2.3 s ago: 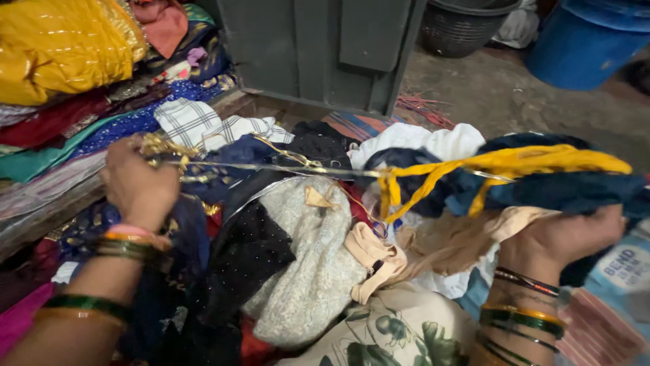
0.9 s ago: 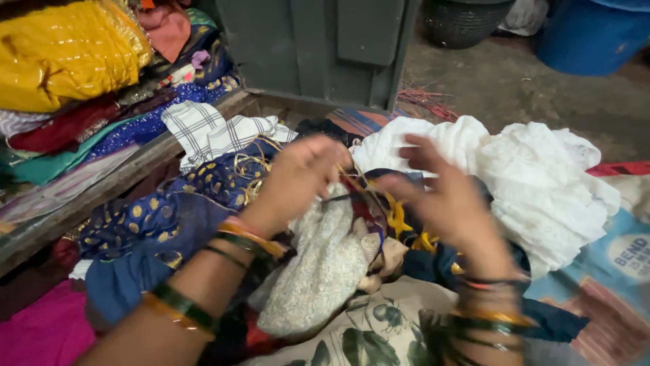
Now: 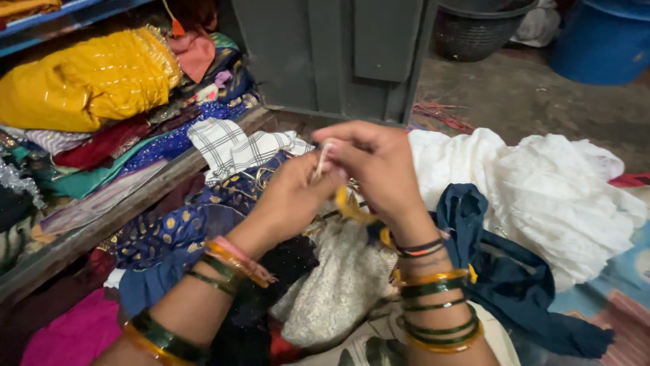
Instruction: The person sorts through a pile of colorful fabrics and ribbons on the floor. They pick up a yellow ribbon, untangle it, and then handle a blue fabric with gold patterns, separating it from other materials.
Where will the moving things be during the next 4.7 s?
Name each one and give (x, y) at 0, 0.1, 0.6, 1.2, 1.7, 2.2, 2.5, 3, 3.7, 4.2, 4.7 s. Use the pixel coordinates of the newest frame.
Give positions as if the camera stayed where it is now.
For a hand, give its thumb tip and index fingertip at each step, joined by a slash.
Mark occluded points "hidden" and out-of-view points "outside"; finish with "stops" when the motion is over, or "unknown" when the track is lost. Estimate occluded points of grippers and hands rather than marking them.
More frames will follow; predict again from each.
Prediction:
yellow ribbon: (357, 211) (366, 228) (367, 233) (353, 209) (426, 199) (382, 231) (384, 230) (305, 185) (280, 184) (304, 202) (332, 186)
tangled gold ribbon: (320, 173) (323, 168) (275, 197) (285, 192) (275, 200) (274, 200) (262, 201) (270, 204) (258, 209) stops
plain dark blue cloth: (152, 283) (152, 283) (152, 283) (152, 283) (152, 283) (152, 283) (152, 283) (338, 151) (233, 170) (211, 183) (176, 238)
left hand: (348, 180)/(347, 173) (329, 164)/(334, 173) (173, 122)/(182, 121) (280, 195)/(246, 147) (172, 138)/(190, 147) (244, 187)/(192, 143) (350, 216)/(343, 206) (204, 140)/(214, 149) (192, 139)/(234, 142) (143, 164)/(186, 154) (84, 194)/(98, 194)
right hand: (328, 145)/(319, 136) (348, 153)/(340, 141) (345, 201)/(343, 198) (384, 143)/(371, 149) (499, 142)/(492, 134) (381, 213)/(381, 169) (358, 190)/(356, 183) (401, 131)/(382, 147) (296, 214)/(301, 185) (352, 159)/(351, 162) (415, 147)/(412, 156)

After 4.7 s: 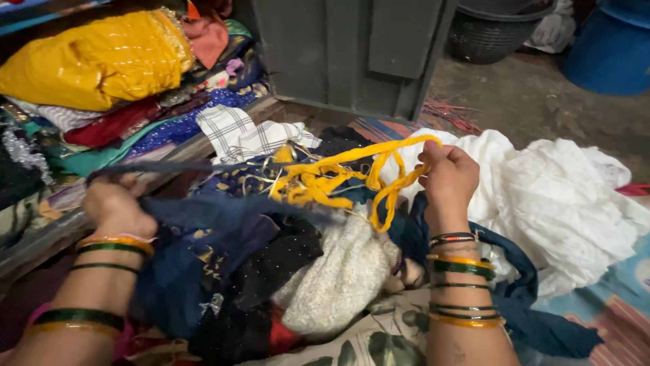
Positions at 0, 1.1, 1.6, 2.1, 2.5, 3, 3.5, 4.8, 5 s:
yellow ribbon: (345, 178) (357, 182) (383, 168) (384, 173) (399, 164) (440, 183) (360, 182) (385, 185) (394, 192)
tangled gold ribbon: (279, 181) (294, 181) (277, 188) (283, 186) (267, 204) (295, 187) (277, 199) (260, 208) (260, 205)
dark teal cloth: (508, 280) (508, 280) (508, 280) (508, 280) (508, 280) (508, 280) (480, 278) (446, 265) (505, 289)
plain dark blue cloth: (188, 224) (171, 245) stops
left hand: (102, 175)/(115, 176) (288, 180)/(286, 175) (264, 187)/(268, 178) (294, 207)/(278, 171) (377, 189)/(365, 188) (287, 179)/(285, 175) (271, 180)/(268, 176) (313, 190)/(309, 181) (306, 181)/(309, 177)
right hand: (430, 143)/(426, 152) (416, 176)/(429, 181) (465, 145)/(455, 142) (450, 144)/(433, 144) (460, 126)/(408, 138) (540, 143)/(528, 125) (371, 196)/(382, 189) (410, 236)/(402, 232) (399, 196)/(403, 184)

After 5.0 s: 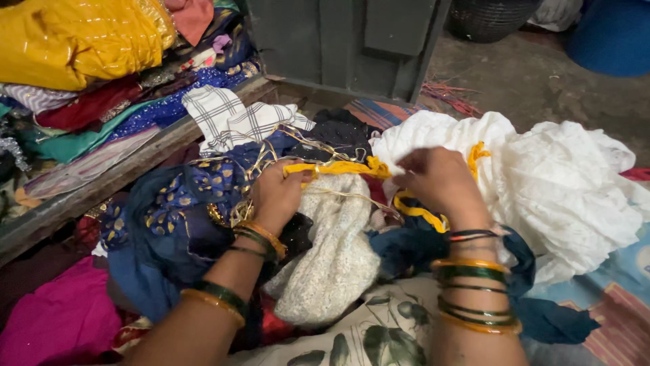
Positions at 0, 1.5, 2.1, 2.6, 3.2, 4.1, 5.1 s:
yellow ribbon: (391, 178) (403, 178) (393, 176) (432, 183) (435, 179) (430, 183) (434, 187)
tangled gold ribbon: (252, 191) (308, 160) (258, 196) (281, 180) (275, 179) (275, 191) (272, 199)
left hand: (300, 166)/(303, 162) (299, 157)/(297, 157) (209, 166)/(213, 160) (267, 183)/(266, 160) (291, 188)/(255, 158) (285, 217)/(261, 185) (291, 227)/(269, 204)
right hand: (396, 182)/(400, 169) (434, 126)/(425, 127) (389, 153)/(394, 135) (347, 178)/(348, 163) (550, 135)/(567, 117) (363, 153)/(361, 143) (355, 166)/(355, 165)

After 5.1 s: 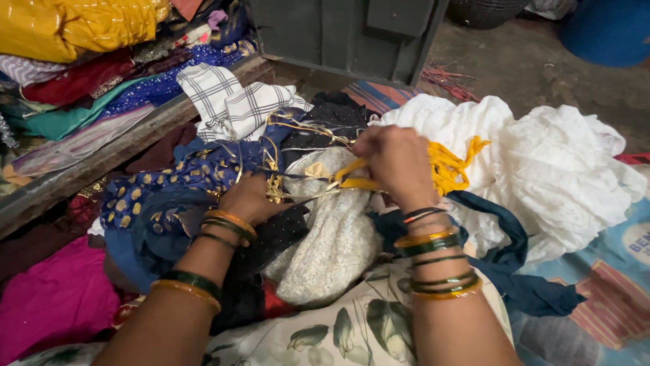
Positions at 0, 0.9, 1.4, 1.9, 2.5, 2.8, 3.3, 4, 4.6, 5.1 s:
yellow ribbon: (439, 170) (406, 170) (445, 174) (447, 167) (429, 174) (448, 178) (439, 173) (468, 171) stops
tangled gold ribbon: (274, 181) (272, 184) (261, 194) (250, 185) (262, 181) (262, 183) (263, 183) (264, 183) (267, 181) (260, 179)
left hand: (293, 209)/(271, 187) (281, 215)/(267, 192) (279, 208)/(257, 178) (318, 179)/(311, 164) (330, 212)/(312, 177) (330, 213)/(314, 179) (328, 214)/(310, 181) (325, 217)/(306, 181) (326, 215)/(306, 179) (322, 209)/(305, 176)
right hand: (360, 148)/(360, 147) (448, 100)/(437, 106) (338, 204)/(352, 194) (352, 159)/(358, 158) (482, 122)/(513, 115) (344, 188)/(345, 178) (559, 107)/(539, 111) (338, 187)/(347, 179) (378, 160)/(360, 160) (397, 153)/(425, 130)

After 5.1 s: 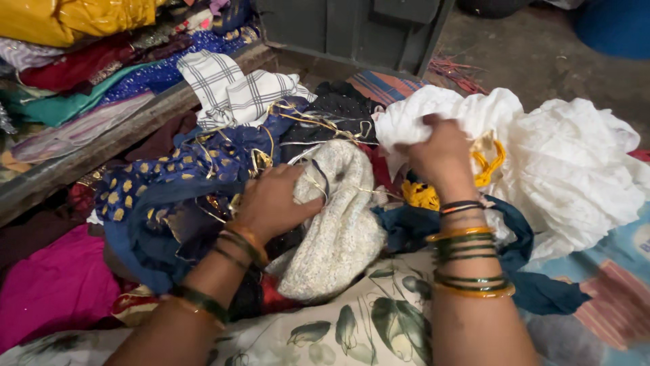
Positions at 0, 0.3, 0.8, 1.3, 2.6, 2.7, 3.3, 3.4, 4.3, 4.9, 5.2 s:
tangled gold ribbon: (256, 173) (265, 180) (299, 132) (302, 142) (252, 180) (249, 183) (251, 182) (249, 184) (229, 189) (238, 151) (307, 145)
red cloth strip: (377, 165) (377, 165) (377, 165) hidden (393, 143) (397, 128) (412, 109) (403, 110) (374, 177) stops
left hand: (320, 203)/(302, 170) (274, 167)/(263, 158) (265, 108)/(278, 122) (315, 158)/(312, 139) (351, 138)/(347, 133) (331, 121)/(331, 124) (228, 117)/(242, 123) (231, 123)/(244, 127) (227, 187)/(221, 177) (229, 156)/(228, 136) (295, 143)/(292, 124)
right hand: (396, 147)/(426, 123) (351, 172)/(357, 169) (360, 131)/(363, 134) (326, 147)/(331, 153) (408, 130)/(408, 137) (414, 122)/(406, 131) (434, 110)/(423, 115) (423, 112)/(424, 110) (307, 173)/(302, 158) (265, 186)/(261, 127) (304, 142)/(304, 122)

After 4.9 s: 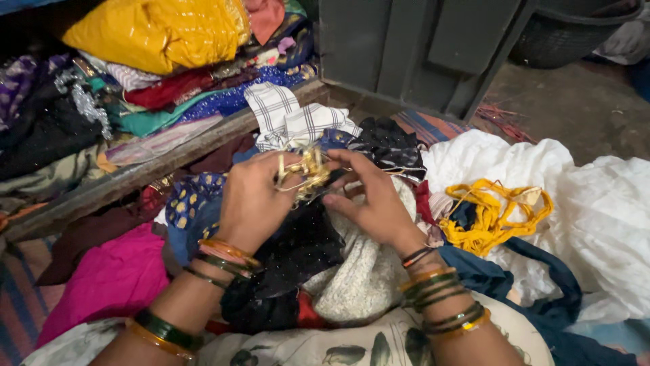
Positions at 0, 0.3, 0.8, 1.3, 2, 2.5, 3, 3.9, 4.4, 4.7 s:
tangled gold ribbon: (308, 173) (371, 173) (419, 169) (376, 174) (345, 178) (344, 188) (379, 185) (394, 189) (379, 176) (393, 189)
blue fabric with gold patterns: (208, 198) (208, 198) (248, 191) (247, 191) (263, 198) (242, 190) (258, 191) (270, 197) (271, 195) (307, 194)
plain dark blue cloth: (188, 244) (188, 244) (188, 244) (188, 244) (223, 257) (196, 250) (212, 254) (247, 250) (223, 247) (223, 247)
left hand: (300, 176)/(301, 159) (363, 170)/(361, 154) (348, 204)/(342, 158) (327, 186)/(327, 130) (236, 203)/(233, 185) (316, 201)/(311, 190) (308, 200)/(314, 200) (347, 248)/(354, 225) (335, 198)/(330, 193) (319, 160)/(313, 163)
right hand: (326, 205)/(329, 153) (367, 170)/(368, 152) (481, 141)/(482, 132) (388, 176)/(387, 167) (470, 162)/(503, 156) (356, 191)/(357, 178) (451, 174)/(437, 155) (476, 163)/(478, 149) (380, 170)/(382, 167) (398, 160)/(400, 153)

